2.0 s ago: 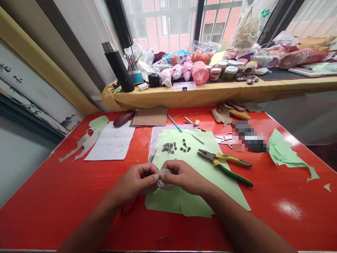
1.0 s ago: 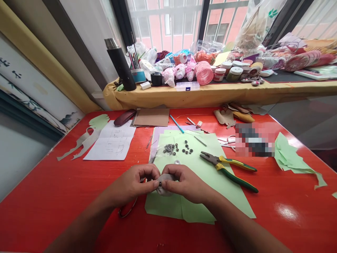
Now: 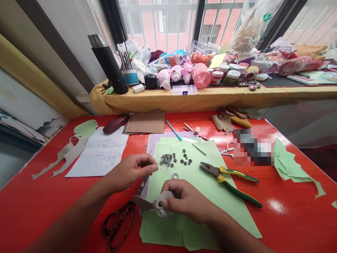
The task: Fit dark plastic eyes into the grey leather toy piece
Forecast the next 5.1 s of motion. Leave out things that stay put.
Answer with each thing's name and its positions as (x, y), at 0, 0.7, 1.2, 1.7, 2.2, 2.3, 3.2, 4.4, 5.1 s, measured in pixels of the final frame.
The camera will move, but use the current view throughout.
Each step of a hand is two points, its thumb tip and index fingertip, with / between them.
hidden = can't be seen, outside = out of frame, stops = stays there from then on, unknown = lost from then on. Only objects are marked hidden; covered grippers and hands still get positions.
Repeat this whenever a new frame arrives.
grey leather toy piece: (163, 204) (163, 206) (159, 223) (158, 229) (163, 216) (163, 215) (169, 214) (195, 236) (187, 209)
round silver metal die: (175, 176) (175, 176) (175, 176) (176, 176) (160, 187) (160, 192) (168, 188) (189, 180) (189, 180)
left hand: (159, 166)/(155, 171) (163, 159)/(159, 164) (162, 165)/(161, 169) (175, 179)/(174, 176) (158, 191)/(159, 188) (157, 197)/(160, 194) (168, 192)/(166, 194) (201, 227)/(197, 225) (194, 191)/(190, 197)
right hand: (159, 205)/(166, 202) (159, 210)/(165, 204) (159, 229)/(160, 223) (157, 234)/(160, 227) (159, 220)/(165, 217) (159, 217)/(165, 215) (162, 211)/(170, 208) (197, 204)/(201, 205) (194, 193)/(199, 196)

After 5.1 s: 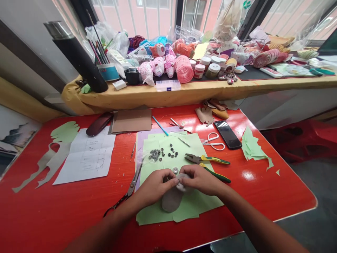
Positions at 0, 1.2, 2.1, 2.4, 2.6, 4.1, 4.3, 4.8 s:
left hand: (179, 180)/(176, 185) (175, 170)/(177, 172) (172, 176)/(175, 173) (175, 186)/(175, 187) (175, 188)/(174, 188) (179, 188)/(175, 190) (178, 189)/(175, 192) (176, 181)/(174, 184)
right hand: (179, 181)/(183, 183) (181, 188)/(183, 189) (181, 187)/(182, 189) (179, 187)/(181, 189) (178, 188)/(181, 190) (179, 193)/(180, 191) (177, 188)/(180, 191) (178, 179)/(183, 183)

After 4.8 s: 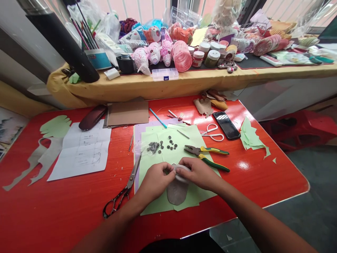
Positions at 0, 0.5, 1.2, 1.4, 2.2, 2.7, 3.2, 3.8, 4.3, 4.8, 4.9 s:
thin metal punch: (183, 134) (183, 134) (183, 134) (183, 134) (176, 141) (161, 158) (183, 134) stops
thick silver setter rod: (173, 114) (173, 114) (173, 114) (173, 114) (173, 114) (173, 114) (173, 114) (173, 114) (173, 114) (176, 111) (172, 104)
left hand: (176, 172)/(174, 175) (175, 171)/(173, 173) (175, 172)/(173, 175) (172, 150)/(169, 156) (176, 143)/(174, 144) (158, 154)/(159, 153) (182, 136)/(183, 137) (171, 124)/(173, 124) (164, 114)/(167, 113) (173, 111)/(173, 114) (172, 108)/(173, 111)

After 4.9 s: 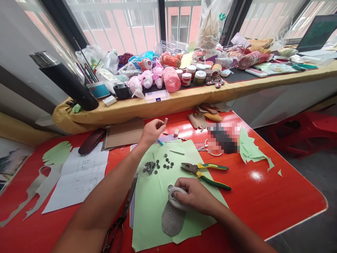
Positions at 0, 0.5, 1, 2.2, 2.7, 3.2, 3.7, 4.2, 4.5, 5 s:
grey leather toy piece: (174, 213) (173, 213) (173, 211) (175, 212) (174, 209) (174, 207) (175, 206) (176, 202) (175, 202) (173, 203)
thick silver setter rod: (165, 122) (153, 157) (150, 183) (168, 198) (167, 195) (167, 191) (168, 187) stops
left hand: (165, 126)/(167, 128) (152, 158)/(152, 152) (153, 184)/(152, 180) (167, 199)/(174, 196) (166, 196)/(173, 193) (168, 191)/(172, 187) (169, 188)/(172, 186) stops
right hand: (177, 195)/(177, 196) (175, 193)/(177, 196) (175, 193)/(177, 196) (175, 192)/(176, 194) (173, 187)/(175, 189) (173, 185)/(175, 187) (174, 185)/(175, 185) (188, 178)/(185, 171) (199, 179)/(195, 165) (201, 178)/(197, 167)

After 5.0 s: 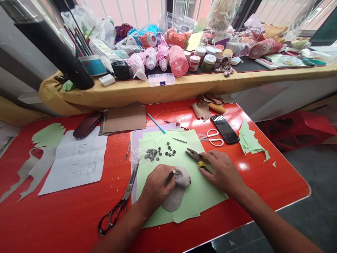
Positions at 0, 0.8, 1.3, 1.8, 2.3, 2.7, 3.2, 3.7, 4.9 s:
grey leather toy piece: (176, 188) (176, 189) (176, 190) (175, 190) (173, 195) (175, 191) (175, 191) (174, 191) (175, 188)
green and yellow pliers: (202, 161) (203, 194) (209, 185) (203, 185) (186, 182) (196, 173) (192, 178) (192, 177) (209, 157)
left hand: (173, 174)/(177, 174) (172, 175)/(177, 174) (173, 175)/(178, 175) (174, 175)/(179, 175) (175, 175)/(178, 178) (175, 175)/(179, 176) (176, 175)/(179, 176) (176, 175)/(179, 176) (168, 169)/(171, 166)
right hand: (202, 166)/(199, 156) (218, 186)/(195, 197) (214, 185)/(201, 173) (207, 188)/(200, 199) (187, 192)/(181, 165) (193, 185)/(189, 157) (193, 186)/(187, 159) (193, 185)/(185, 162) (196, 171)/(192, 163)

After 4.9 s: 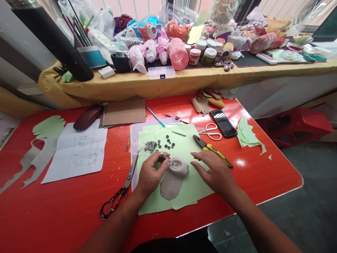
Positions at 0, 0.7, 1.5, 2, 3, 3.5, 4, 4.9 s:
grey leather toy piece: (174, 177) (173, 178) (173, 178) (171, 173) (168, 161) (166, 159) (166, 158) (174, 167)
dark round eye button: hidden hidden (180, 178) (176, 184) (168, 196) (182, 180) (194, 165) (201, 155)
left hand: (167, 160)/(170, 157) (170, 164)/(165, 166) (169, 164)/(167, 167) (168, 162)/(165, 165) (161, 154)/(157, 154) (159, 155)/(157, 149) (159, 157)/(159, 154) (170, 165)/(169, 163)
right hand: (194, 161)/(191, 155) (179, 167)/(178, 161) (183, 165)/(181, 160) (189, 164)/(184, 162) (170, 198)/(169, 191) (169, 196)/(171, 197) (183, 162)/(183, 164) (176, 171)/(176, 170)

